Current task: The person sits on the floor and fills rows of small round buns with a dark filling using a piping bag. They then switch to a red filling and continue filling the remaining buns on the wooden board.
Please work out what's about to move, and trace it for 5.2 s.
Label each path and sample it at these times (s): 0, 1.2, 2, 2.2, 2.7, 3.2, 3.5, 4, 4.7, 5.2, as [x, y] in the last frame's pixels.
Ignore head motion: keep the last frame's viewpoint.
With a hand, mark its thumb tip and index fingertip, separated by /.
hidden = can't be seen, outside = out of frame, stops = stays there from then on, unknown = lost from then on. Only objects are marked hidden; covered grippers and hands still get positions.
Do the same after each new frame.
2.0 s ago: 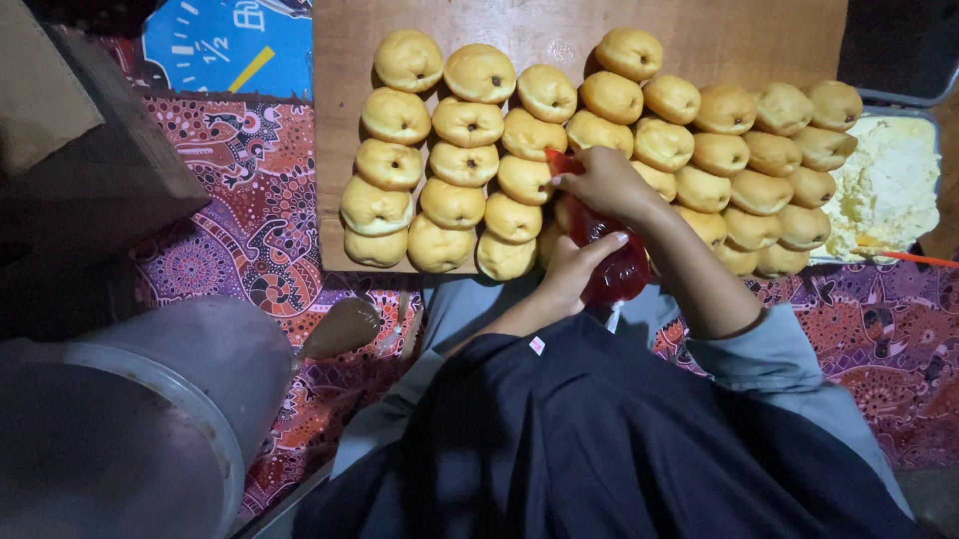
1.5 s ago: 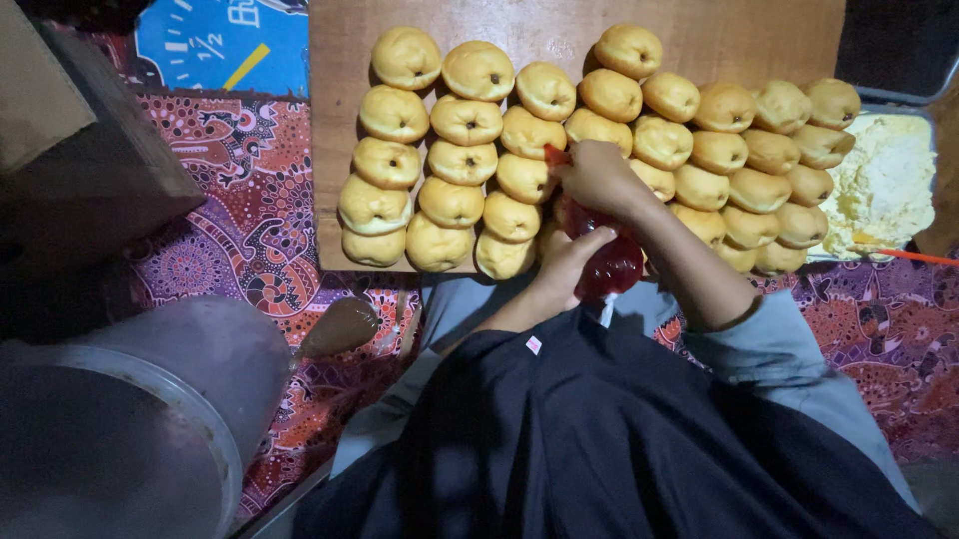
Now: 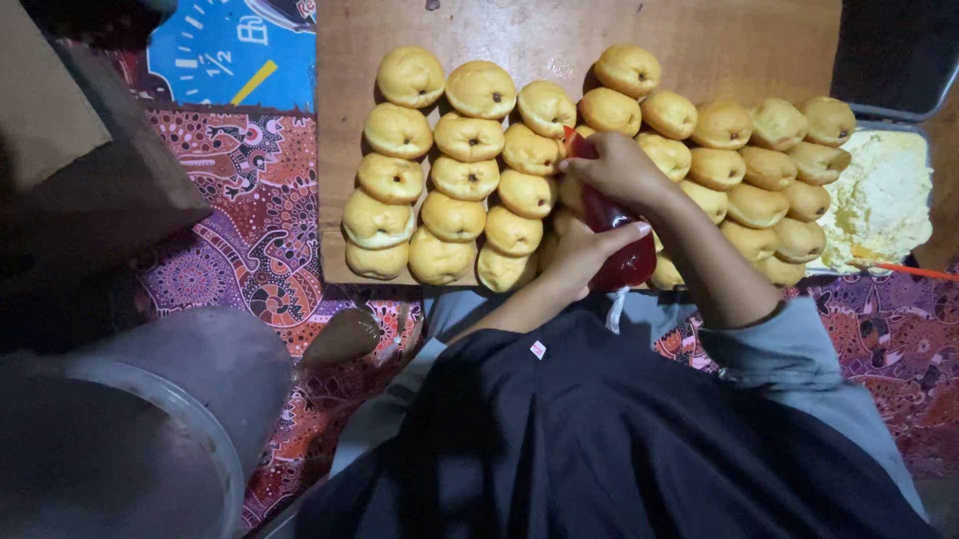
piping bag of red filling: [613, 225] [600, 215] [634, 275] [649, 321] [628, 377] [614, 361] [606, 350] [602, 348] [668, 350] [666, 330]
left hand: [639, 229]/[632, 213] [616, 207]/[621, 202] [655, 298]/[648, 281] [662, 348]/[658, 327] [649, 407]/[638, 387] [637, 387]/[628, 369] [627, 372]/[621, 357] [625, 374]/[619, 361] [685, 377]/[671, 345] [689, 357]/[677, 330]
right hand: [564, 165]/[579, 168] [550, 137]/[570, 154] [609, 228]/[618, 219] [634, 278]/[647, 267] [623, 333]/[625, 329] [613, 302]/[611, 306] [626, 281]/[611, 291] [627, 277]/[614, 289] [667, 302]/[680, 291] [666, 273]/[669, 275]

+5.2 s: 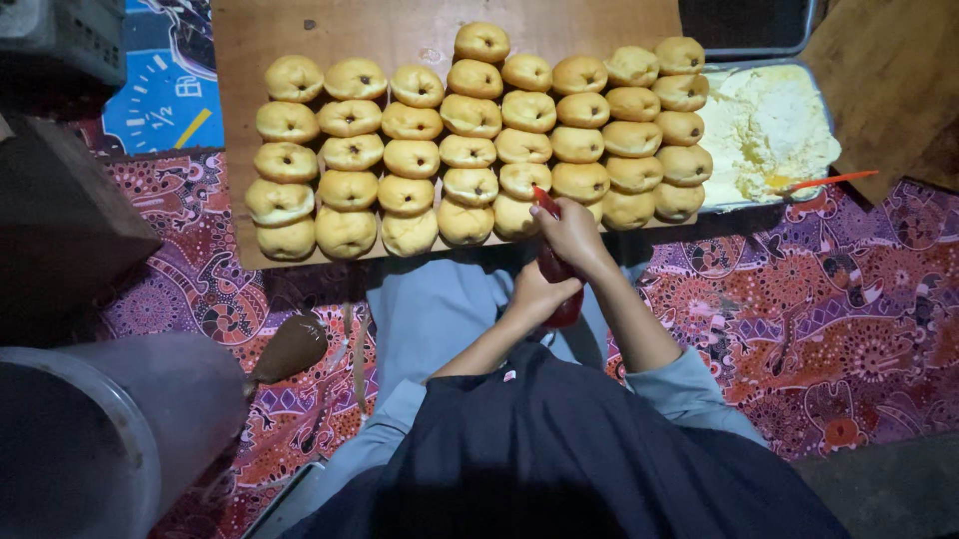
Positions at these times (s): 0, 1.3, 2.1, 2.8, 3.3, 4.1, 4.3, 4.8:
piping bag of red filling: [556, 265] [562, 263] [579, 231] [571, 220] [570, 223] [591, 205] [588, 197] [582, 186]
left hand: [579, 282]/[568, 265] [579, 274]/[573, 257] [598, 235]/[594, 222] [584, 222]/[586, 216] [576, 222]/[581, 218] [600, 214]/[606, 207] [600, 202]/[604, 198] [595, 190]/[600, 182]
right hand: [535, 209]/[547, 217] [540, 202]/[547, 217] [537, 179]/[556, 181] [532, 161]/[549, 176] [533, 157]/[545, 168] [544, 155]/[567, 148] [543, 146]/[562, 142] [536, 139]/[553, 150]

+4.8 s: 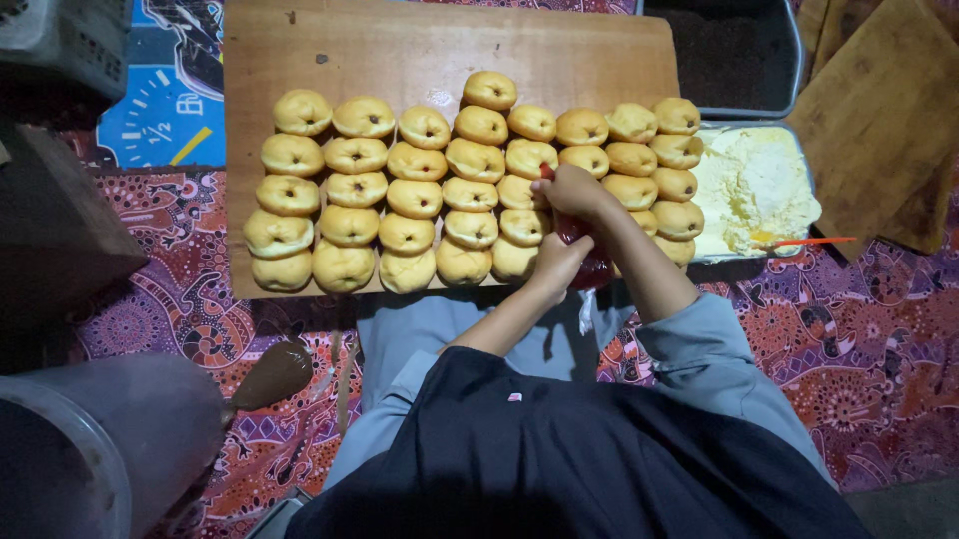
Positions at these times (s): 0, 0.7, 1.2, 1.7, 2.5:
piping bag of red filling: [578, 235] [584, 238] [587, 216] [590, 200] [590, 204]
left hand: [591, 242]/[596, 234] [597, 251]/[595, 244] [598, 224]/[604, 225] [603, 203]/[606, 201] [597, 206]/[601, 202]
right hand: [536, 185]/[551, 196] [548, 186]/[553, 198] [541, 163]/[558, 160] [544, 152]/[556, 156] [547, 139]/[556, 156]

